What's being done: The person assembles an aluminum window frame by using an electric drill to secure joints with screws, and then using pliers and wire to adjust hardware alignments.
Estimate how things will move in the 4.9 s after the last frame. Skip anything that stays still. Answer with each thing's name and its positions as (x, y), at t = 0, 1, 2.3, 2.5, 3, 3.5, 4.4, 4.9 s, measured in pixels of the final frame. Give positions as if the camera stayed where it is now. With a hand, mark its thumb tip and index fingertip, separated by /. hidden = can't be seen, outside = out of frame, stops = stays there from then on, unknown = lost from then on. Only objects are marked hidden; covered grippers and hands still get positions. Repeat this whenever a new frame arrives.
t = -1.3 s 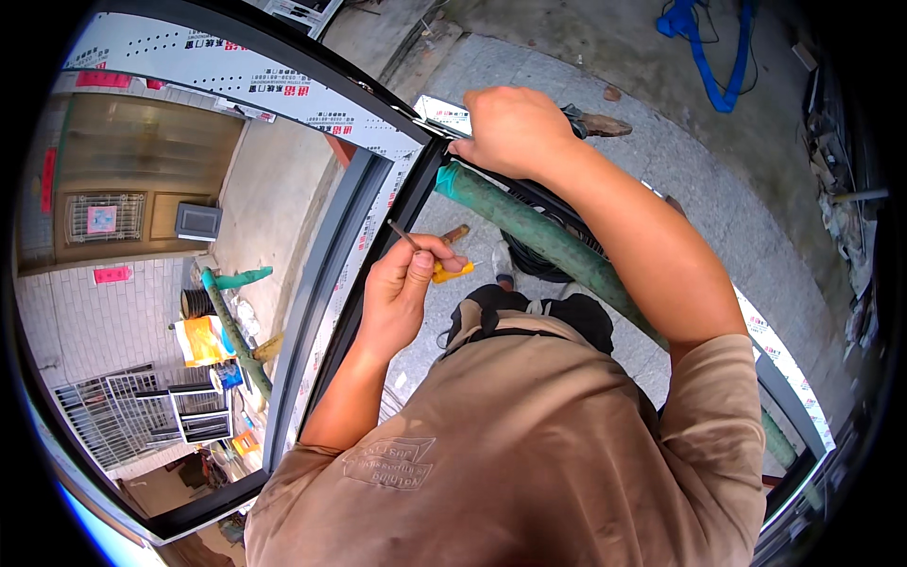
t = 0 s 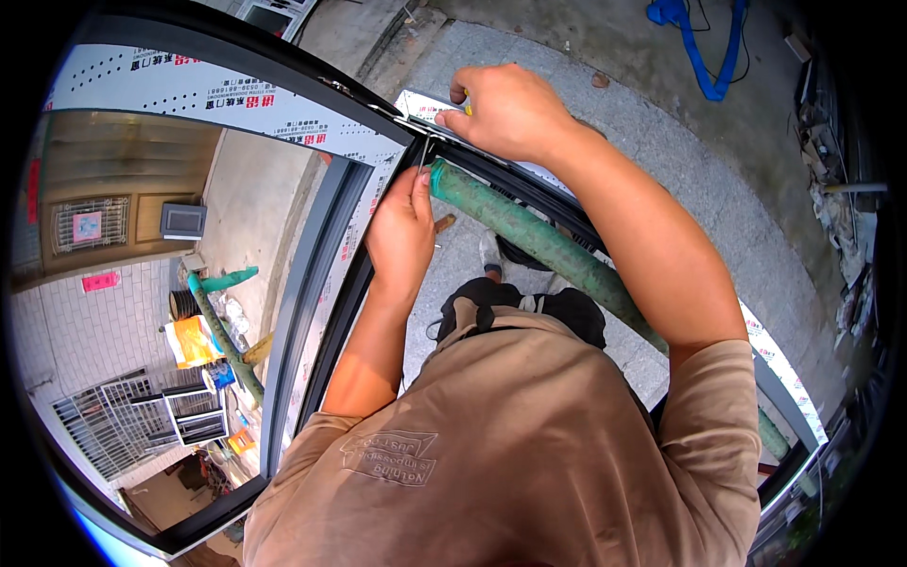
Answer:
yellow-handled hex key: (422, 159) (420, 163) (426, 154) (427, 153) (434, 168) (417, 168) (410, 173) (404, 219)
small yellow hand tool: (468, 109) hidden hidden hidden hidden (126, 28) (166, 25) (407, 92)
aluminum window sash with white protective film: (248, 96) (248, 96) (248, 96) (248, 96) (248, 96) (243, 109) (220, 159) (237, 118)
left hand: (424, 176)/(424, 172) (424, 177)/(413, 166) (423, 180)/(418, 154) (425, 184)/(420, 160) (429, 196)/(431, 171) (417, 192)/(415, 169) (406, 193)/(403, 175) (397, 197)/(394, 166)
right hand: (448, 119)/(468, 99) (425, 140)/(451, 107) (438, 131)/(438, 104) (445, 137)/(452, 112) (74, 135)/(194, 9) (100, 192)/(170, 81) (162, 153)/(244, 77) (410, 139)/(452, 105)

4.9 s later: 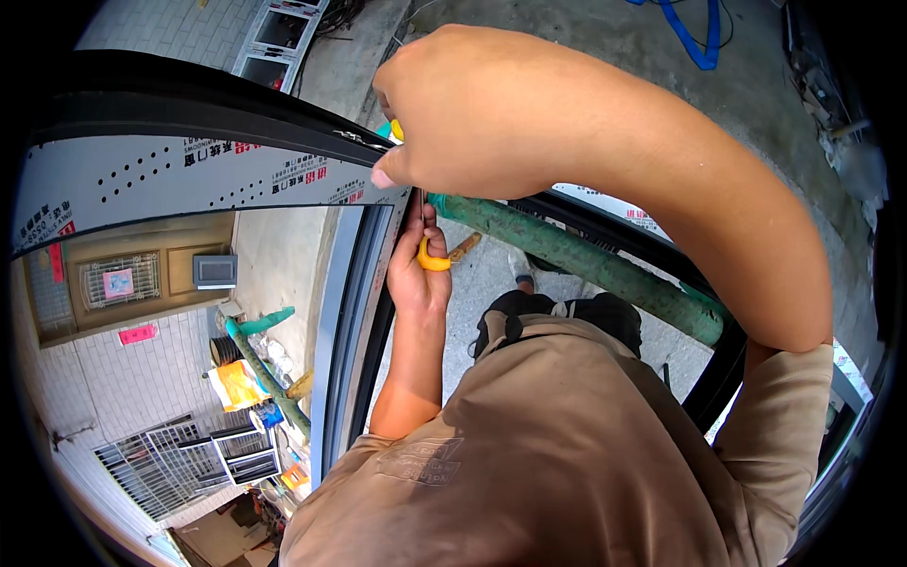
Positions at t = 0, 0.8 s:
right hand: (407, 173)/(440, 134) (455, 280)/(455, 264)

